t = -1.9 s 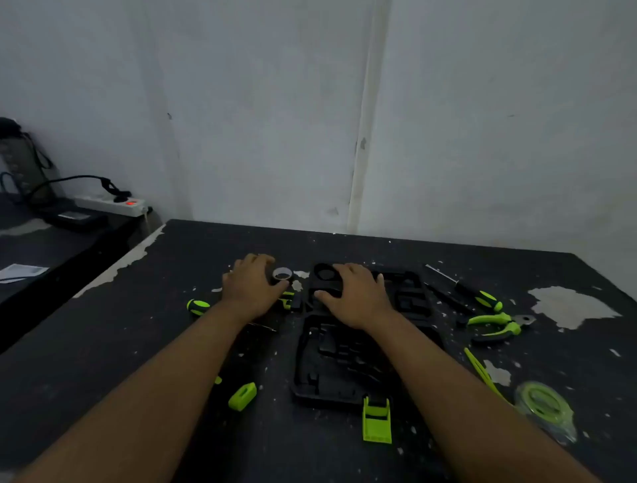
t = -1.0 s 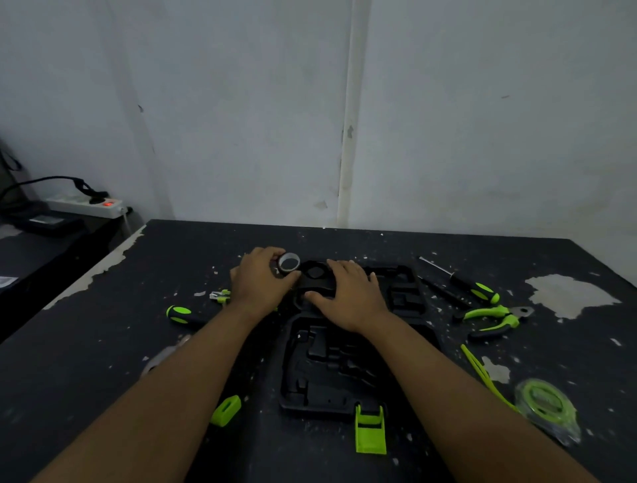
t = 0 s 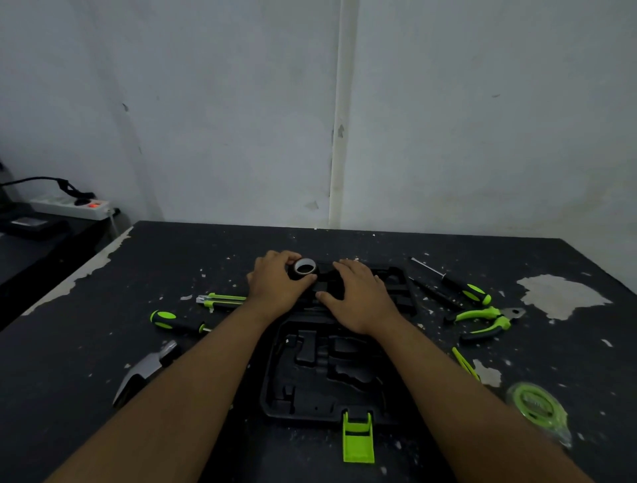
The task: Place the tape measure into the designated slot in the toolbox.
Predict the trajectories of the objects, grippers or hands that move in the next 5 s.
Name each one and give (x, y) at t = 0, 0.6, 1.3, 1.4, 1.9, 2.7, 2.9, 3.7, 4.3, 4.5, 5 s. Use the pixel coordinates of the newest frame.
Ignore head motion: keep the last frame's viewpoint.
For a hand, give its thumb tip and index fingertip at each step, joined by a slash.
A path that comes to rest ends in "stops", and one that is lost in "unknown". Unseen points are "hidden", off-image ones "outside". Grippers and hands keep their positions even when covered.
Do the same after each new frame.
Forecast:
green and black utility knife: (226, 301) (226, 301) (226, 301) (226, 301) (226, 301) (227, 313) (224, 312) (220, 285) (287, 276) (319, 277) (360, 270)
left hand: (317, 276)/(303, 261) (315, 277)/(302, 264) (303, 271)/(298, 264) (303, 271)/(298, 264) (299, 276)/(297, 265) (238, 312)/(230, 283) (232, 314)/(230, 285) (221, 278)/(224, 262) (283, 276)/(270, 256) (301, 277)/(293, 259) (336, 274)/(331, 258)
right hand: (319, 290)/(336, 259) (318, 291)/(336, 259) (312, 271)/(314, 265) (311, 271)/(313, 265) (312, 270)/(313, 267) (253, 311)/(263, 292) (250, 313)/(264, 292) (258, 287)/(264, 269) (329, 278)/(329, 256) (352, 284)/(353, 262) (401, 286)/(393, 261)

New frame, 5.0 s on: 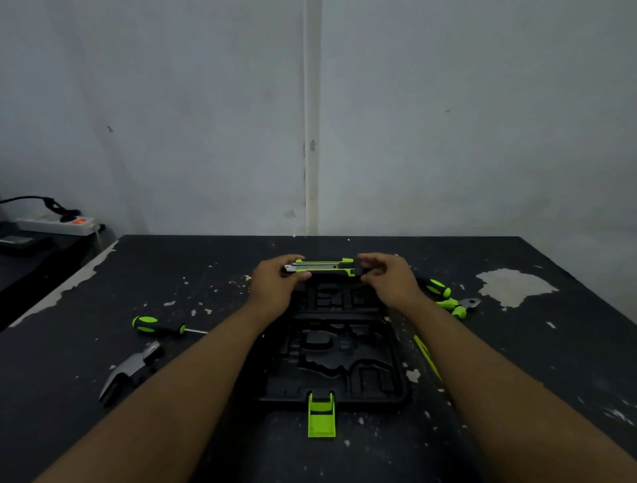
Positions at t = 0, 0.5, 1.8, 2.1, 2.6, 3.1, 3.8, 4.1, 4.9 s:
green and black utility knife: (322, 267) (326, 272) (335, 277) stops
left hand: (308, 275)/(304, 261) (310, 277)/(307, 264) (318, 283)/(320, 267) (315, 278)/(320, 271) (312, 278)/(312, 273) (315, 273)/(315, 272) (321, 281)/(309, 265) (322, 279)/(309, 266) (330, 274)/(312, 263)
right hand: (369, 283)/(362, 262) (365, 281)/(365, 264) (366, 274)/(366, 275) (366, 273)/(367, 276) (366, 274)/(367, 275) (362, 272)/(365, 275) (363, 275)/(366, 273) (361, 274)/(368, 262) (359, 283)/(360, 273)

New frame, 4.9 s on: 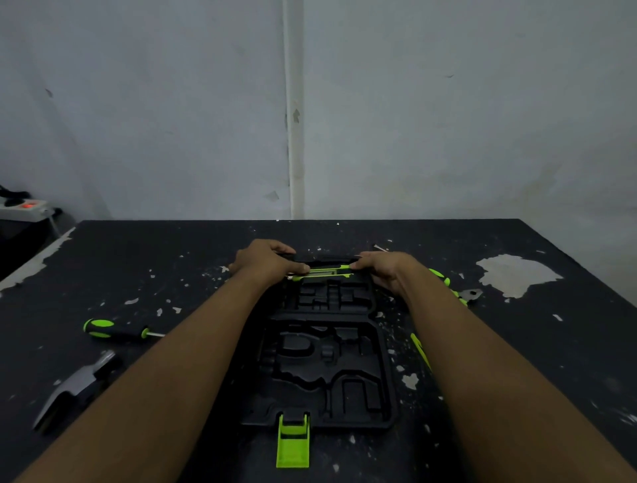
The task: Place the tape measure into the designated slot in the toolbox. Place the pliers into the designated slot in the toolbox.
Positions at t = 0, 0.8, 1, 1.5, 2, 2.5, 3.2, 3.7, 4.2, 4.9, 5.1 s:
green and black pliers: (462, 298) (462, 298) (462, 298) (462, 298) (462, 298) (462, 298) (462, 298) (462, 298) (456, 313) (446, 307) (445, 307)
left hand: (316, 265)/(297, 251) (312, 270)/(297, 253) (301, 280)/(293, 255) (306, 279)/(294, 256) (304, 275)/(296, 249) (321, 296)/(314, 269) (387, 340)/(383, 310) (422, 370)/(418, 337) (435, 342)/(419, 296) (432, 322)/(414, 293) (424, 319)/(412, 279)
right hand: (349, 272)/(350, 261) (349, 268)/(353, 256) (350, 277)/(352, 255) (351, 279)/(353, 254) (351, 277)/(352, 255) (381, 282)/(372, 273) (434, 309)/(431, 303) (451, 340)/(452, 327) (453, 323)/(470, 287) (448, 319)/(463, 289) (448, 323)/(459, 299)

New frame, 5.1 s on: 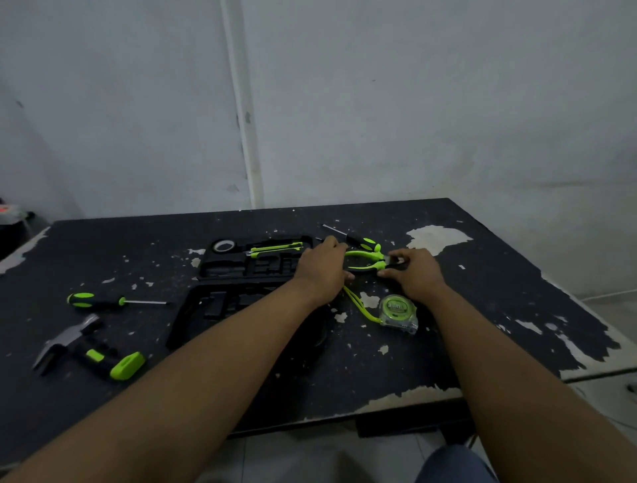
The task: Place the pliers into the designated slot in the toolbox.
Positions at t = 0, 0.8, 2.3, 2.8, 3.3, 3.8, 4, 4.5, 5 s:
green and black pliers: (369, 262) (273, 251) (240, 296) (245, 298) (254, 298) (254, 299) (253, 298) (254, 295) (260, 296)
left hand: (353, 273)/(345, 244) (251, 270)/(248, 234) (213, 308)/(216, 275) (217, 311)/(222, 278) (227, 311)/(230, 277) (230, 318)/(232, 284) (218, 318)/(221, 284) (210, 310)/(219, 283) (218, 311)/(223, 284)
right hand: (376, 277)/(387, 259) (305, 260)/(309, 247) (266, 306)/(269, 290) (284, 306)/(285, 271) (284, 310)/(286, 281) (269, 314)/(278, 294) (265, 315)/(273, 289) (263, 303)/(270, 283) (268, 303)/(276, 285)

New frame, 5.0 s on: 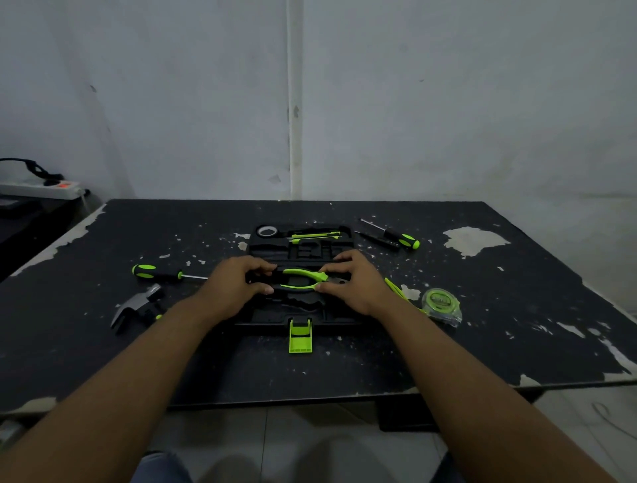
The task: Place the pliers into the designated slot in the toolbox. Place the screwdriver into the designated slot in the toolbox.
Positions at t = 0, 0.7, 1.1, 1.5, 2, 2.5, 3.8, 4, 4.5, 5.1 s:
slim black tester screwdriver: (379, 241) (379, 241) (379, 241) (379, 241) (379, 241) (379, 241) (373, 238) (374, 239) (363, 228) (313, 233)
left hand: (267, 291)/(273, 266) (277, 287)/(282, 265) (278, 289)/(283, 267) (279, 288)/(283, 270) (279, 286)/(282, 266) (280, 284)/(278, 266) (358, 241)/(348, 231) (357, 241)/(348, 233) (325, 232)/(322, 227) (291, 241)/(289, 223)
right hand: (316, 287)/(321, 271) (322, 273)/(326, 266) (327, 276)/(329, 267) (328, 279)/(327, 271) (319, 276)/(330, 258) (331, 270)/(337, 256) (383, 240)/(392, 238) (385, 240)/(392, 240) (373, 229)/(378, 230) (322, 237)/(329, 230)

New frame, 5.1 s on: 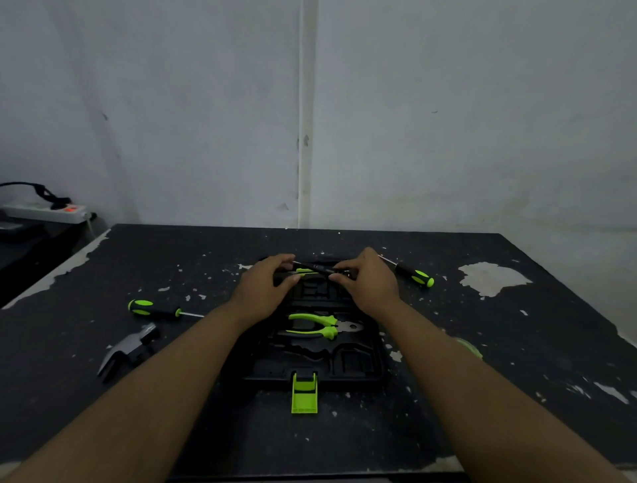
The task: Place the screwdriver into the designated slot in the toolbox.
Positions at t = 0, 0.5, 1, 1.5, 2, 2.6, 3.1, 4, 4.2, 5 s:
slim black tester screwdriver: (320, 269) (320, 277) (321, 277) (325, 280) (329, 280) (338, 281) (330, 278) (326, 281) stops
left hand: (297, 278)/(295, 258) (302, 278)/(306, 269) (298, 278)/(300, 271) (305, 283)/(307, 276) (311, 283)/(313, 276) (319, 282)/(322, 276) (309, 288)/(311, 269) (305, 288)/(310, 280) (302, 287)/(309, 282) (311, 288)/(309, 277)
right hand: (330, 274)/(337, 266) (323, 282)/(329, 271) (328, 297)/(352, 264) (327, 297)/(365, 263) (326, 298)/(363, 264) (326, 297)/(365, 264) (327, 299)/(337, 279) (322, 298)/(333, 277) (322, 299)/(334, 277) (339, 276)/(347, 264)

